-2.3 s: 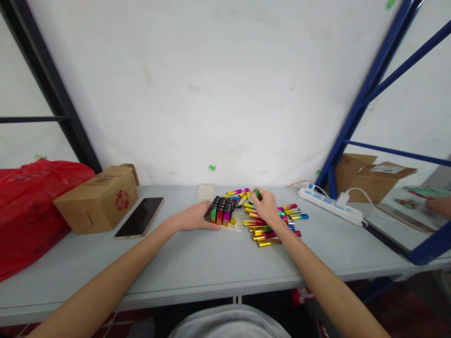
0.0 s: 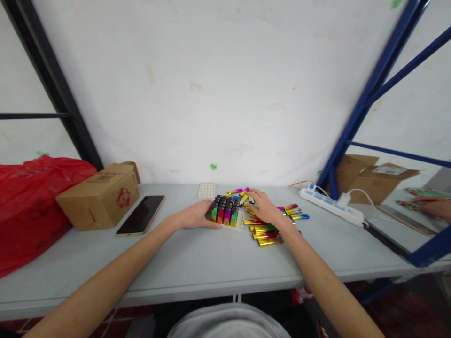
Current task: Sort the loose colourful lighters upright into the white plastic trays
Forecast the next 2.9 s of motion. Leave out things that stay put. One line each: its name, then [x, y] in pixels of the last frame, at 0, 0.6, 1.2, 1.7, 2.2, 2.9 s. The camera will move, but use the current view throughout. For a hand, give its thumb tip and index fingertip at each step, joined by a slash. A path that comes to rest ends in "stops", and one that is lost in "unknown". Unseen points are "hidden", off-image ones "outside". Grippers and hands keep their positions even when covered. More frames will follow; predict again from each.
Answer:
white plastic tray: [226, 220] [217, 219] stops
green and gold lighter: [234, 217] [223, 218] [221, 216] stops
metallic gold gradient lighter: [244, 200] [244, 200] [240, 206] [242, 188] [251, 194] [252, 199]
left hand: [221, 228]/[221, 210] [210, 228]/[211, 212] [207, 225]/[205, 214] [208, 225]/[206, 211] stops
right hand: [248, 203]/[244, 195] [247, 202]/[242, 196] [242, 209]/[239, 207] [246, 192]/[242, 192] [244, 193]/[245, 189] [247, 188]/[254, 204]

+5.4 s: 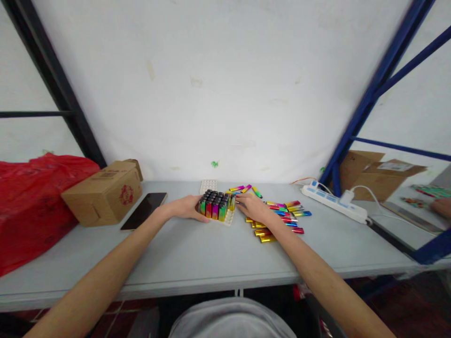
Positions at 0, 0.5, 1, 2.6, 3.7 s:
metallic gold gradient lighter: hidden [248, 196] [254, 192] [248, 196] [232, 205]

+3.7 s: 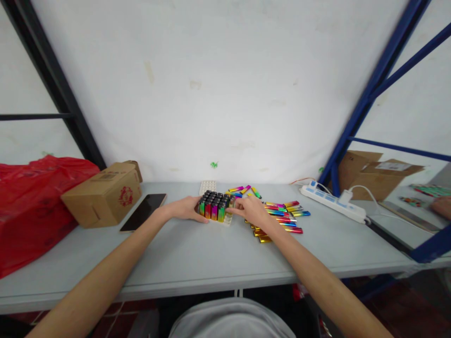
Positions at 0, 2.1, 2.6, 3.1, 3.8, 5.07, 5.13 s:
magenta and gold lighter: hidden hidden [248, 194] [238, 206] [232, 204] stops

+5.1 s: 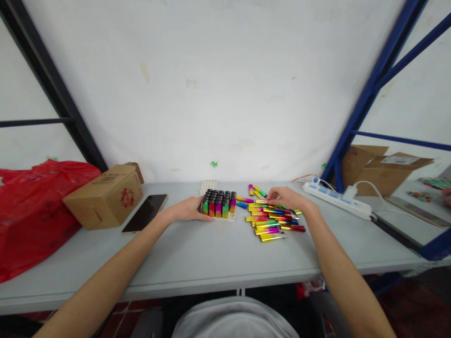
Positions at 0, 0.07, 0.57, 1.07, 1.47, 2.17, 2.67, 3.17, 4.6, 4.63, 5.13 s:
red and gold lighter: [272, 200] [272, 196] [254, 191] [251, 193] [252, 196] [241, 206] [232, 207] stops
magenta and gold lighter: [247, 201] [247, 201] [247, 201] [247, 201] [247, 201] [247, 201] [247, 201] [247, 201] [250, 184] [252, 185] [258, 186]
right hand: [268, 203]/[268, 201] [266, 199]/[267, 197] [252, 187]/[252, 181] [243, 189]/[246, 195] [243, 196]/[252, 204] [234, 199]/[243, 208] [228, 208]/[236, 211] [249, 199]/[248, 195] [250, 187]/[250, 184] [251, 187]/[251, 183] [254, 179]/[252, 188]

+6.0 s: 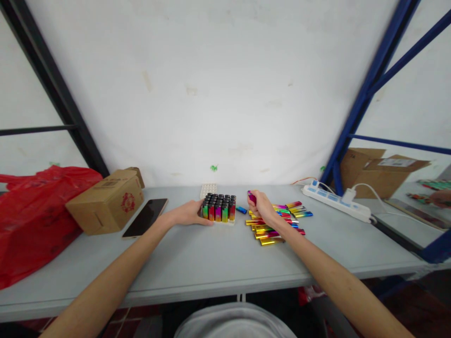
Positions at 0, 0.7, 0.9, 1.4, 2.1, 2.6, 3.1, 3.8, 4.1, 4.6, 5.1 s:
white plastic tray: [218, 217] [218, 217] [218, 217] [218, 217] [218, 217] [219, 216] [232, 208] [236, 195] stops
white plastic tray: [209, 190] [209, 190] [209, 190] [209, 190] [209, 190] [209, 190] [209, 190] [212, 188] [210, 193] [229, 211] [235, 213]
green and gold lighter: [225, 214] [225, 214] [225, 214] [225, 214] [225, 214] [225, 213] [239, 205] [242, 190] stops
magenta and gold lighter: [252, 198] [242, 210] [234, 215] [232, 215] [231, 214] [232, 214] [244, 204] [247, 189] stops
blue and gold lighter: [242, 210] [242, 210] [242, 210] [242, 210] [242, 210] [242, 210] [252, 202] [256, 197] [256, 194] [258, 188] [264, 187]
left hand: [213, 224]/[210, 209] [214, 224]/[212, 210] [213, 224]/[212, 210] [213, 224]/[212, 209] [213, 224]/[211, 209] [214, 223]/[211, 211] [229, 216]/[216, 205] [233, 199]/[220, 190] [216, 205]/[211, 199] [219, 223]/[220, 218] [222, 223]/[228, 209]
right hand: [248, 189]/[255, 203] [236, 203]/[242, 210] [232, 208]/[239, 214] [231, 212]/[240, 217] [231, 215]/[236, 215] [243, 207]/[238, 203] [251, 201]/[249, 196] [256, 202]/[258, 202] [261, 195]/[257, 192] [257, 179]/[256, 179] [254, 181]/[253, 189]

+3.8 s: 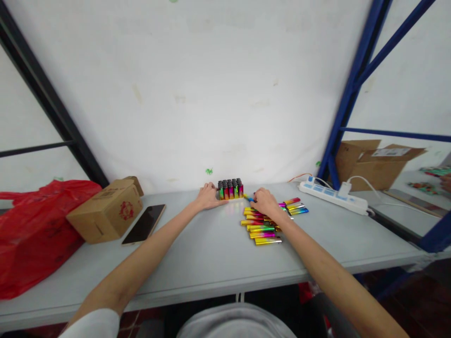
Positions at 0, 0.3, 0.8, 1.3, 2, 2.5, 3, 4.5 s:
white plastic tray: [207, 192] [205, 197] [222, 214] [227, 215] [224, 219] stops
blue and gold lighter: [249, 198] [250, 195] [248, 188] [253, 188] [248, 195] [225, 205] [220, 208] [218, 206]
left hand: [229, 201]/[217, 193] [213, 208]/[208, 203] [214, 225]/[216, 220] [218, 225]/[224, 212] [214, 229]/[216, 211] [220, 234]/[221, 213] [220, 233]/[221, 213] [221, 232]/[224, 208]
right hand: [252, 202]/[254, 202] [256, 195]/[253, 193] [249, 180]/[249, 180] [245, 182]/[246, 190] [241, 191]/[248, 201] [223, 200]/[231, 207] [216, 209]/[223, 210] [238, 188]/[246, 201]

